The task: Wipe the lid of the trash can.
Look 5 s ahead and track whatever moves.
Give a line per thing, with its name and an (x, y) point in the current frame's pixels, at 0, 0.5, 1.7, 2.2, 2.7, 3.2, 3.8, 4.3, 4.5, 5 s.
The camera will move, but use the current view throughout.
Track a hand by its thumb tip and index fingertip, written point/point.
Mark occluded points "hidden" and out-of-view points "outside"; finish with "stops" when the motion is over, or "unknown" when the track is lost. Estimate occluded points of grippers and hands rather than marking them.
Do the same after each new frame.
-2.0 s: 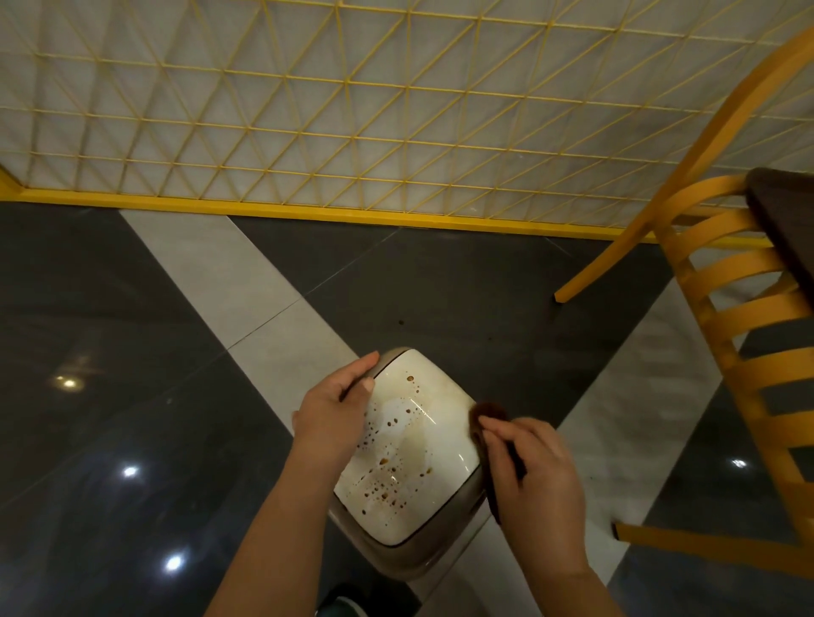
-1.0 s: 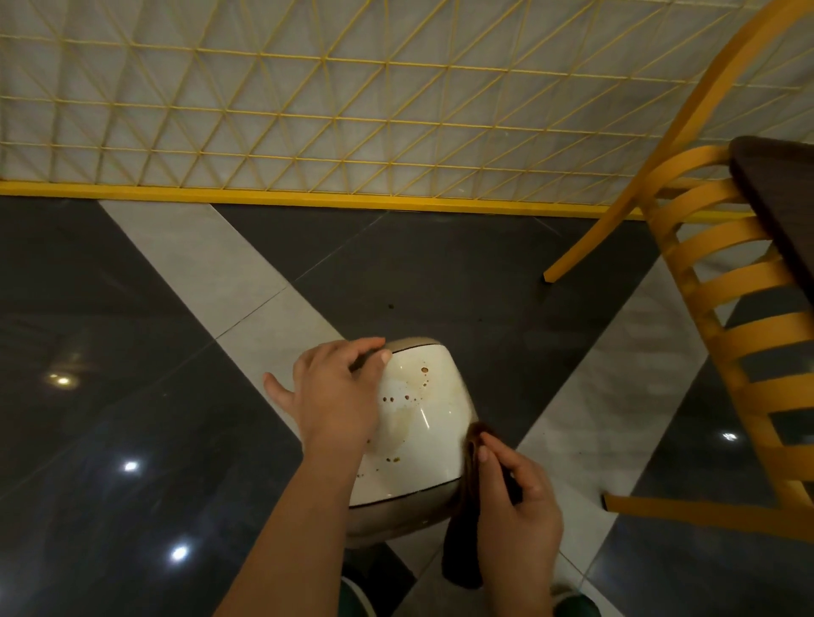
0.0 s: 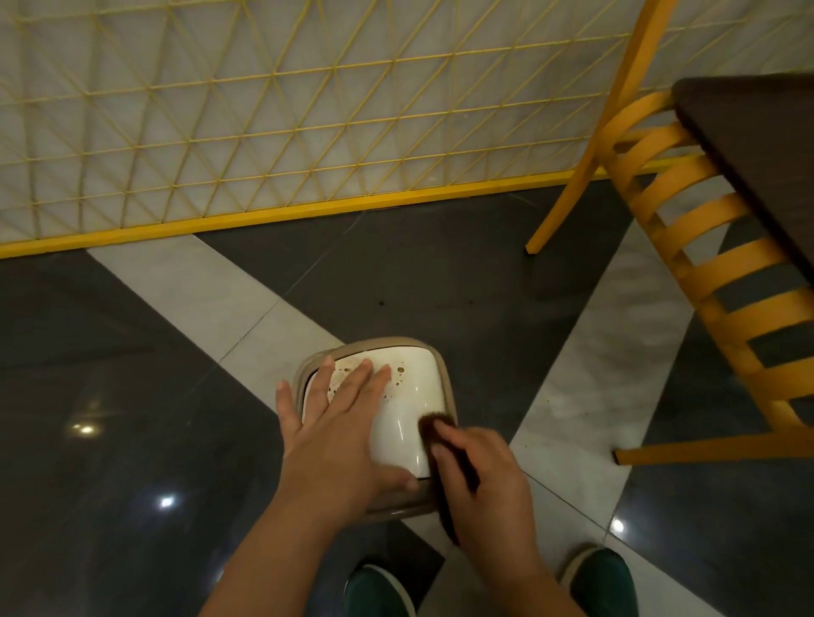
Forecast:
small trash can with white swing lid: (378, 424) (373, 424) (366, 423) (366, 422) (379, 417) (365, 428) (359, 428) stops
dark brown cloth: (441, 455) (436, 433) (413, 397) (410, 396) (425, 445) (433, 510) (421, 484) (420, 482) (394, 485) (397, 492)
left hand: (422, 464)/(385, 352) (424, 460)/(388, 350) (422, 460)/(382, 350) (422, 458)/(382, 349) (416, 461)/(383, 351) (371, 466)/(348, 355) (380, 460)/(352, 372) stops
right hand: (435, 446)/(429, 419) (430, 421)/(421, 398) (401, 383)/(389, 372) (404, 377)/(395, 364) (418, 439)/(411, 421) (427, 480)/(426, 465) (428, 442)/(427, 435) (425, 445)/(422, 438) (387, 477)/(386, 462) (393, 489)/(390, 477)

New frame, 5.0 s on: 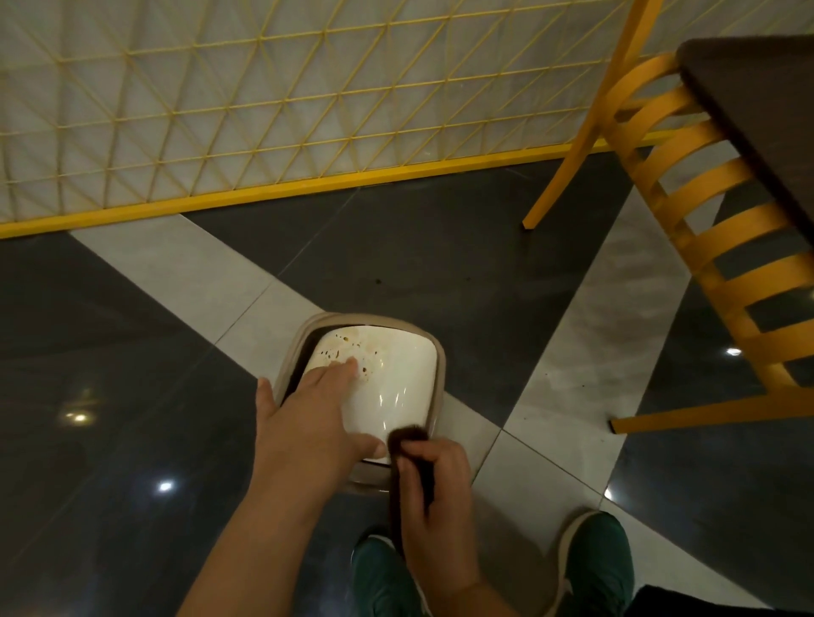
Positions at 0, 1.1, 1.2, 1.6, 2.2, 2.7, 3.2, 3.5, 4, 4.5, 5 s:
small trash can with white swing lid: (364, 399) (348, 403) (349, 401) (347, 403) (353, 396) (354, 397) (354, 397) (360, 395) (351, 408) (341, 405) (340, 404)
dark brown cloth: (407, 461) (389, 372) (414, 358) (389, 389) (410, 383) (435, 422) (441, 436) (410, 322) (452, 422) (375, 345) (367, 343)
left hand: (384, 428)/(354, 342) (383, 428)/(352, 340) (383, 429)/(350, 341) (383, 425)/(350, 339) (384, 423)/(350, 334) (384, 423)/(350, 336) (383, 426)/(349, 337) (380, 426)/(363, 331) (345, 461)/(284, 371) (345, 454)/(289, 375) (345, 452)/(289, 370)
right hand: (403, 458)/(400, 446) (384, 370)/(374, 360) (406, 335)/(398, 324) (387, 384)/(376, 374) (411, 373)/(408, 363) (444, 367)/(439, 361) (444, 379)/(440, 371) (403, 298)/(393, 289) (446, 371)/(436, 357) (375, 354)/(365, 342) (367, 356)/(357, 339)

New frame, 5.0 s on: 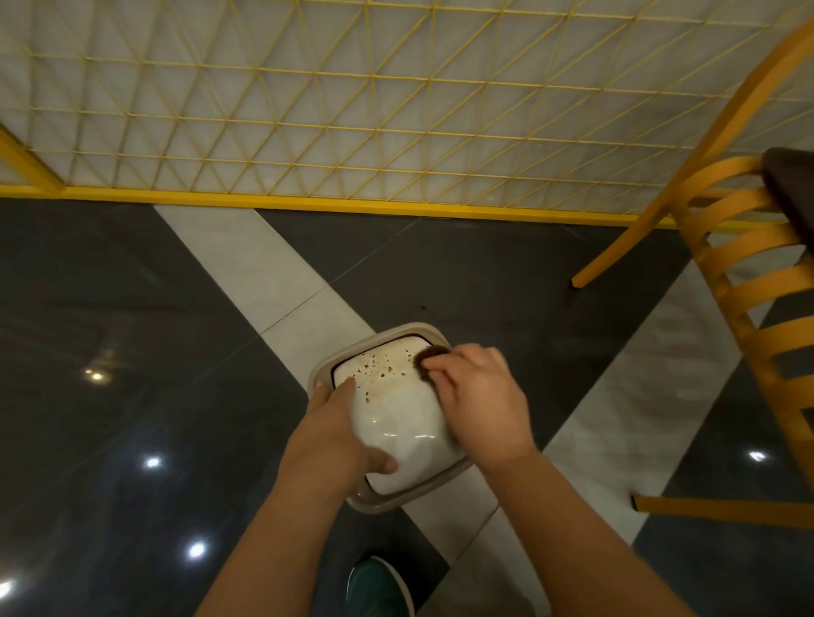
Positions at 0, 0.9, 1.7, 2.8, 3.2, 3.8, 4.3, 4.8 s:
small trash can with white swing lid: (394, 416) (410, 401) (413, 400) (398, 404) (400, 404) (391, 404) (377, 405) (382, 405)
dark brown cloth: (431, 364) (465, 439) (474, 400) (420, 438) (427, 464) (407, 416) (383, 358) (383, 343)
left hand: (394, 462)/(351, 373) (380, 397)/(360, 344) (394, 386)/(359, 341) (359, 377)/(324, 341) (359, 375)/(325, 339) (344, 372)/(324, 340) stops
right hand: (430, 376)/(422, 358) (459, 427)/(465, 390) (479, 386)/(462, 369) (420, 445)/(406, 425) (432, 458)/(423, 431) (410, 410)/(399, 394) (384, 334)/(376, 320) (387, 323)/(380, 312)

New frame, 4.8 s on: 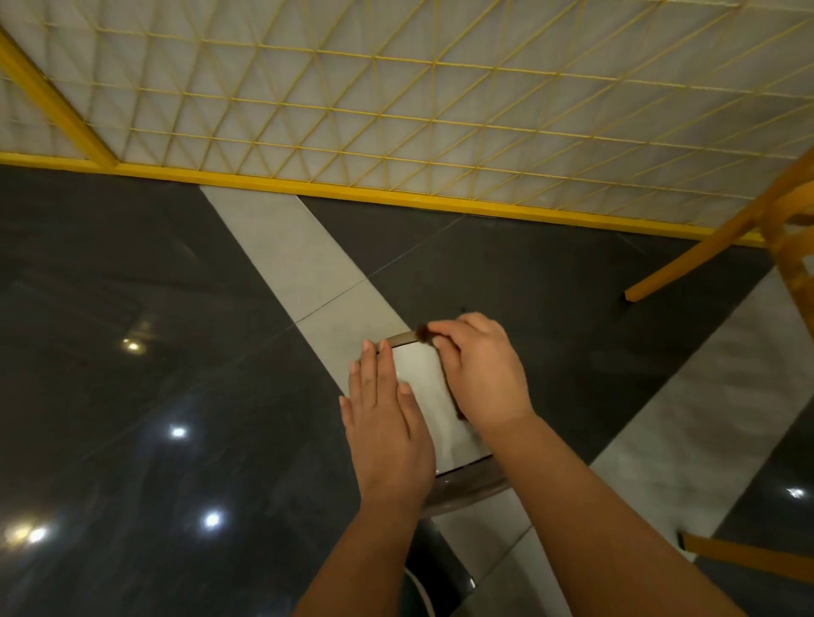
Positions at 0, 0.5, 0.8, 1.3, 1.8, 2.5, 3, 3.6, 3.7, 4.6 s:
small trash can with white swing lid: (432, 417) (440, 413) (432, 416) (443, 407) (437, 407) (444, 405) (443, 405) (440, 402) (443, 402) (448, 401)
dark brown cloth: (435, 350) (459, 456) (533, 525) (462, 434) (450, 398) (467, 483) (474, 466) (450, 378) (428, 395) (520, 410)
left hand: (398, 383)/(379, 339) (404, 373)/(387, 328) (399, 375)/(369, 336) (415, 377)/(401, 334) (408, 375)/(400, 333) (405, 374)/(399, 333) (403, 374)/(400, 334) (397, 372)/(396, 334) (396, 371)/(397, 334) (429, 369)/(398, 330)
right hand: (442, 329)/(433, 316) (447, 498)/(444, 463) (515, 478)/(512, 459) (459, 440)/(451, 415) (454, 404)/(446, 386) (465, 483)/(458, 460) (470, 464)/(461, 442) (453, 381)/(443, 367) (426, 407)/(415, 392) (513, 361)/(507, 352)

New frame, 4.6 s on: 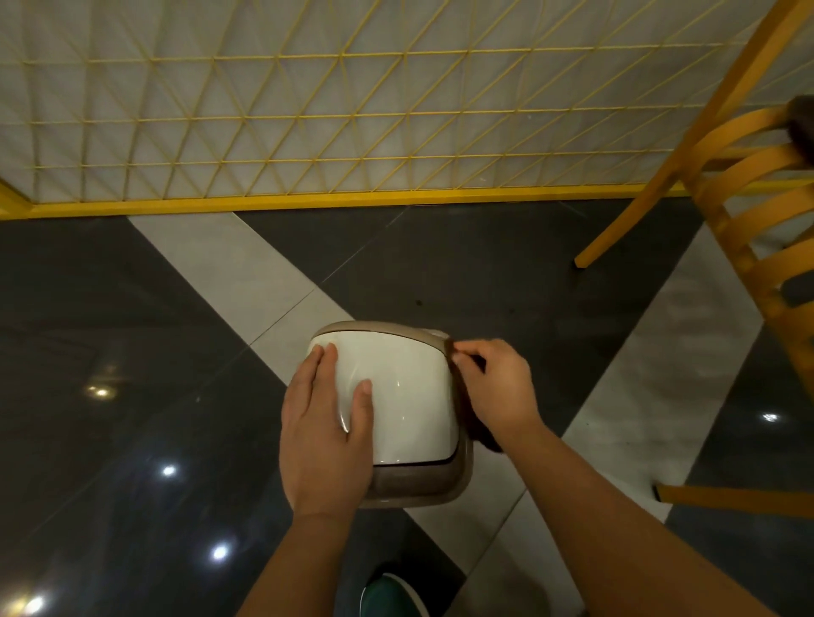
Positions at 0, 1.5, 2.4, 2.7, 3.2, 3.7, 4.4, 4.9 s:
small trash can with white swing lid: (388, 408) (397, 400) (400, 396) (396, 396) (403, 397) (403, 390) (399, 396) (398, 395)
dark brown cloth: (471, 401) (438, 473) (502, 426) (445, 408) (435, 420) (396, 410) (432, 357) (419, 366)
left hand: (360, 380)/(328, 342) (380, 374)/(337, 333) (349, 384)/(330, 340) (340, 379)/(332, 339) stops
right hand: (457, 353)/(451, 344) (431, 483)/(418, 469) (516, 406)/(530, 369) (421, 426)/(457, 374) (422, 414)/(467, 376) (366, 464)/(371, 408) (421, 389)/(418, 349) (412, 405)/(401, 366)

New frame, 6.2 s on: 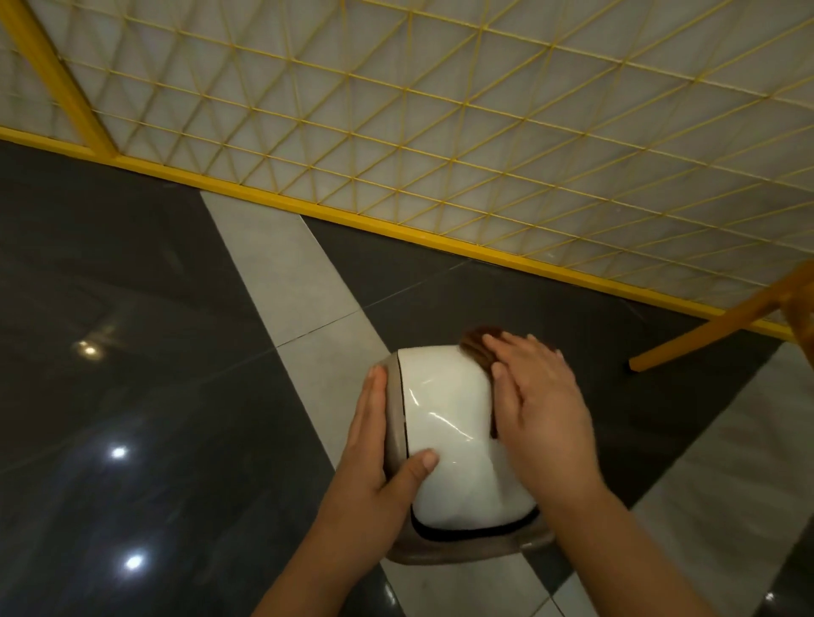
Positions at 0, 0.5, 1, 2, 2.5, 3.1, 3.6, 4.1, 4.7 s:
small trash can with white swing lid: (460, 448) (472, 448) (472, 436) (488, 398) (550, 448) (542, 467) (544, 469) (541, 467) (514, 475)
dark brown cloth: (485, 354) (517, 365) (497, 369) (573, 449) (627, 514) (590, 426) (532, 393) (550, 398) (607, 488)
left hand: (440, 447)/(378, 361) (438, 437)/(383, 357) (418, 396)/(413, 340) (434, 372)/(453, 333) (534, 481)/(513, 382) (561, 513)/(507, 374) (552, 504)/(484, 367) (559, 510)/(489, 359) (549, 444)/(522, 368)
right hand: (501, 361)/(484, 330) (530, 353)/(518, 326) (495, 397)/(483, 356) (600, 411)/(574, 389) (662, 468)/(638, 445) (655, 371)/(641, 334) (484, 447)/(481, 390) (553, 382)/(533, 358) (615, 480)/(609, 441)

